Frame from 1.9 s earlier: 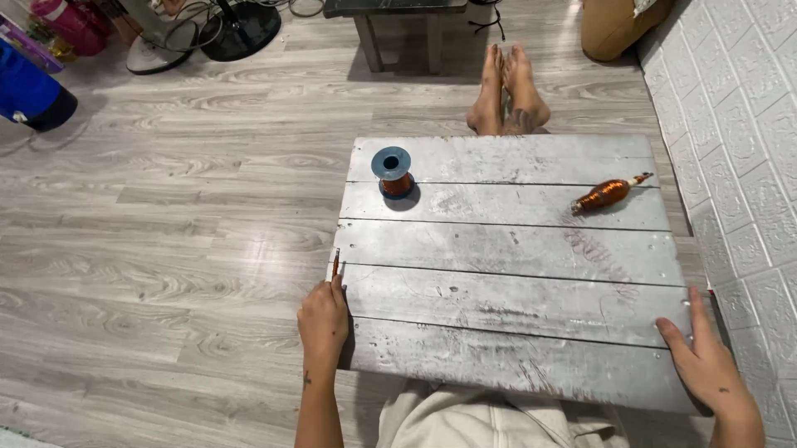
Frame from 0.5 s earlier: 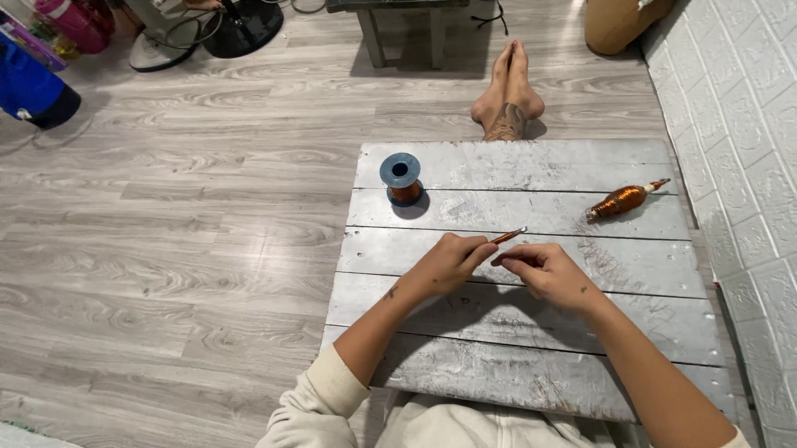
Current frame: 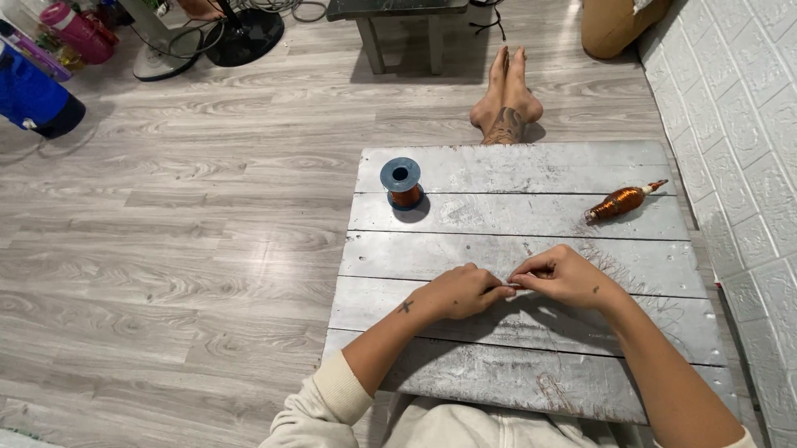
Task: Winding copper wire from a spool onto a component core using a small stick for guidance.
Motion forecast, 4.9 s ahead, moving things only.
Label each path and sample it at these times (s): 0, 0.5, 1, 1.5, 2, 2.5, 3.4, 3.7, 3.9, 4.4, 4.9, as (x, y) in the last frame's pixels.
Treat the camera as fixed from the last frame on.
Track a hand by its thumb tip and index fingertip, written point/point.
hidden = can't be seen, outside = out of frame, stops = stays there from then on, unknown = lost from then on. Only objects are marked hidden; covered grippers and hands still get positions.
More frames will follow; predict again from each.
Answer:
thin stick wrapped in copper wire: (508, 286) (499, 250) (502, 252) (505, 255) (505, 249) (503, 248) (525, 295) (506, 285) (506, 261) (490, 226) (531, 308)
left hand: (509, 291)/(493, 308) (489, 258)/(482, 278) (489, 258)/(487, 272) (490, 263)/(488, 275) (493, 254)/(484, 282) (495, 253)/(484, 280) (514, 296)/(490, 306) (499, 295)/(483, 300) (493, 272)/(481, 280) (478, 239)/(479, 263) (529, 306)/(484, 320)
right hand: (519, 282)/(513, 287) (508, 269)/(501, 266) (508, 275)/(500, 269) (508, 278)/(503, 274) (509, 273)/(498, 267) (503, 274)/(497, 267) (517, 276)/(513, 278) (500, 282)/(505, 277) (498, 278)/(499, 273) (513, 262)/(504, 252) (518, 276)/(513, 284)

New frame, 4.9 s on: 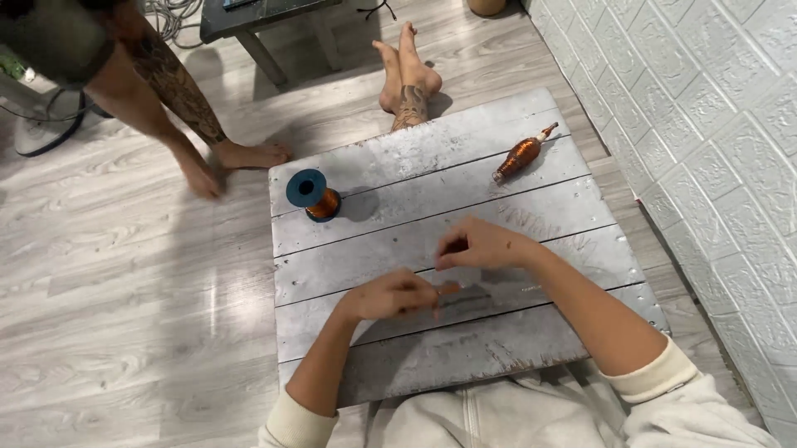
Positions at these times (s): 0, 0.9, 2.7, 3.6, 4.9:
thin stick wrapped in copper wire: (446, 289) (415, 218) (422, 235) (417, 230) (397, 209)
loose curly copper wire: (533, 224) (521, 220) (497, 241) (497, 241) (504, 222)
left hand: (443, 288)/(405, 314) (412, 226)/(405, 263) (416, 244)/(418, 257) (410, 240)/(415, 253) (393, 223)/(401, 240)
right hand: (437, 259)/(436, 267) (436, 238)/(429, 241) (644, 212)/(670, 199) (639, 208)/(638, 203) (405, 246)/(412, 247)

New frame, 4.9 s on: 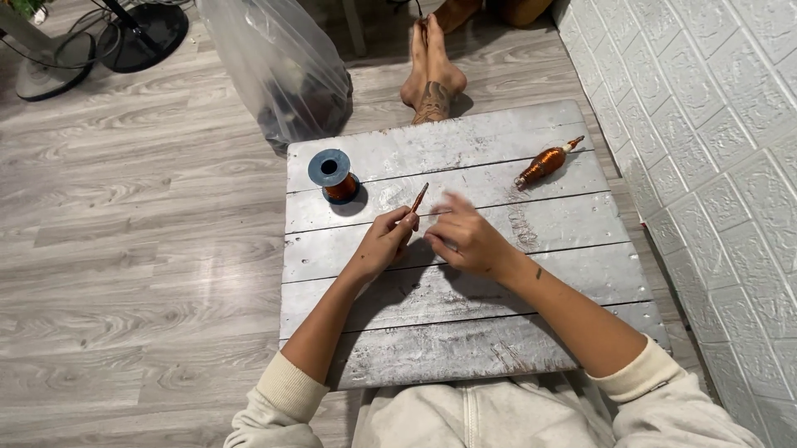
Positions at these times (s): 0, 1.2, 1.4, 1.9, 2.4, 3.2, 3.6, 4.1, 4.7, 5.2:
thin stick wrapped in copper wire: (418, 200) (418, 236) (414, 222) (420, 212) (447, 275) (422, 215) (444, 258) (445, 268) (425, 229) (418, 206)
loose curly copper wire: (521, 227) (520, 225) (518, 225) (520, 225) (519, 221) (518, 220) (519, 220) (519, 220) (518, 219) (512, 208)
left hand: (413, 213)/(419, 231) (416, 241)/(405, 266) (408, 232)/(406, 254) (411, 220)/(408, 250) (430, 277)/(415, 298) (414, 222)/(409, 253) (434, 260)/(416, 288) (436, 271)/(422, 297) (415, 243)/(413, 262) (408, 218)/(408, 247)
right hand: (424, 237)/(430, 238) (435, 247)/(427, 243) (434, 245)/(426, 232) (432, 251)/(428, 248) (437, 261)/(437, 262) (438, 238)/(430, 240) (436, 246)/(432, 248) (435, 254)/(433, 254) (431, 250)/(429, 246) (439, 232)/(422, 226)

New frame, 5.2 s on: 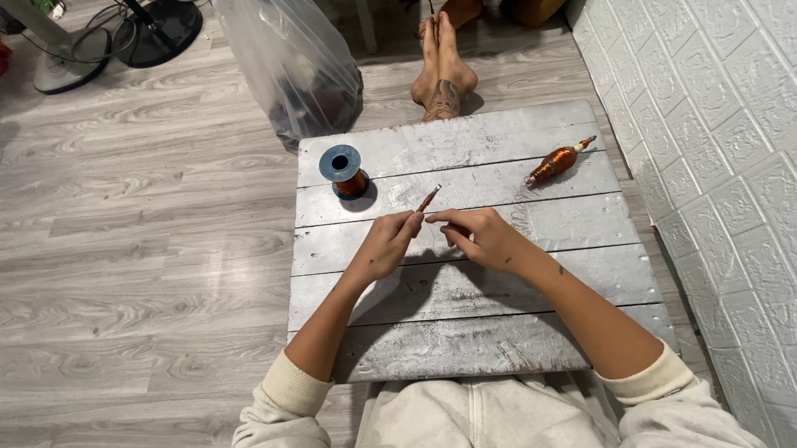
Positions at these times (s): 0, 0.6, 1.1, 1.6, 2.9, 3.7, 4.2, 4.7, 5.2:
thin stick wrapped in copper wire: (426, 202) (416, 194) (421, 197) (435, 221) (438, 240) (436, 210) (430, 208) (390, 180) (366, 169)
loose curly copper wire: (521, 205) (515, 191) (510, 186) (505, 184) (494, 181) (496, 178) (495, 176) (482, 171) (488, 177)
left hand: (416, 213)/(415, 242) (410, 206)/(403, 244) (413, 207)/(407, 243) (425, 227)/(412, 260) (433, 244)/(423, 267) (428, 218)/(428, 231) (421, 212)/(422, 229) (383, 191)/(397, 209) (362, 182)/(376, 196)
right hand: (447, 228)/(430, 221) (451, 226)/(441, 228) (447, 228)/(440, 230) (455, 230)/(446, 235) (451, 249)/(449, 253) (449, 238)/(443, 235) (449, 234)/(439, 227) (455, 221)/(442, 187) (457, 214)/(447, 200)

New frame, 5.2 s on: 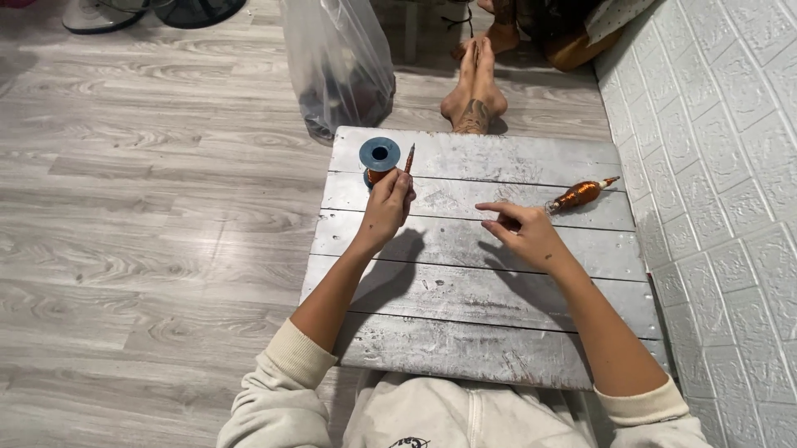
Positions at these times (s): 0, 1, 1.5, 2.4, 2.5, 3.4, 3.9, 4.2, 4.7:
thin stick wrapped in copper wire: (408, 162) (402, 154) (473, 210) (469, 242) (483, 271) (466, 234) (459, 240) (458, 213) (477, 272)
left hand: (402, 174)/(413, 189) (396, 169)/(405, 183) (462, 215)/(458, 230) (467, 242)/(459, 263) (471, 266)/(466, 282) (456, 237)/(454, 256) (450, 244)/(442, 257) (444, 223)/(441, 239) (463, 269)/(447, 288)
right hand: (486, 222)/(478, 208) (479, 223)/(508, 168) (465, 236)/(471, 217) (470, 244)/(477, 256) (474, 247)/(474, 250) (473, 241)/(470, 246) (471, 247)/(469, 246) (471, 241)/(462, 238) (470, 248)/(466, 246)

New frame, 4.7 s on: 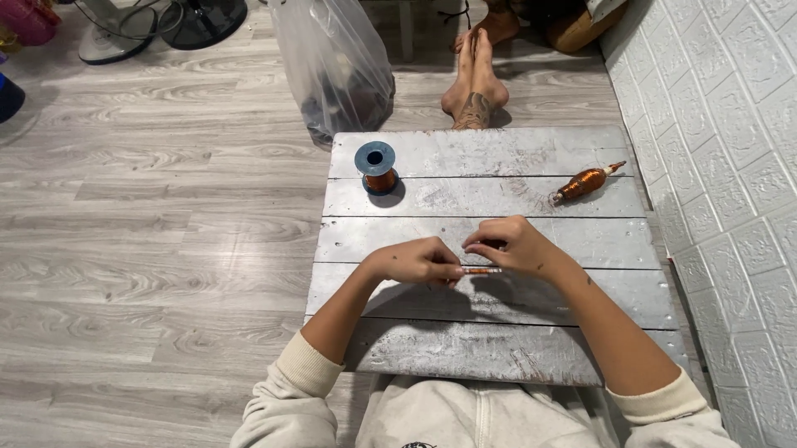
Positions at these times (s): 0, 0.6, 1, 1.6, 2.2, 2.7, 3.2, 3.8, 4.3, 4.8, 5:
thin stick wrapped in copper wire: (476, 270) (452, 209) (465, 216) (458, 235) (454, 219) (475, 271) (451, 205) (460, 254) (434, 195) (440, 200) (437, 201)
loose curly copper wire: (528, 180) (536, 179) (545, 173) (547, 173) (562, 173) (579, 167) (585, 166) (571, 163) (579, 170) (573, 168) (583, 162)
left hand: (461, 268)/(446, 288) (439, 220)/(438, 237) (454, 224)/(439, 248) (448, 241)/(441, 256) (444, 226)/(442, 245) (465, 271)/(456, 290) (440, 215)/(438, 233) (448, 260)/(442, 271) (425, 208)/(425, 225) (436, 213)/(430, 219) (442, 220)/(434, 219)
right hand: (468, 245)/(464, 244) (464, 241)/(452, 235) (472, 238)/(462, 232) (466, 249)/(470, 251) (468, 246)/(466, 247) (468, 248)/(463, 251) (472, 238)/(458, 235) (466, 242)/(464, 244) (465, 239)/(451, 233) (462, 232)/(457, 226) (461, 235)/(461, 230)

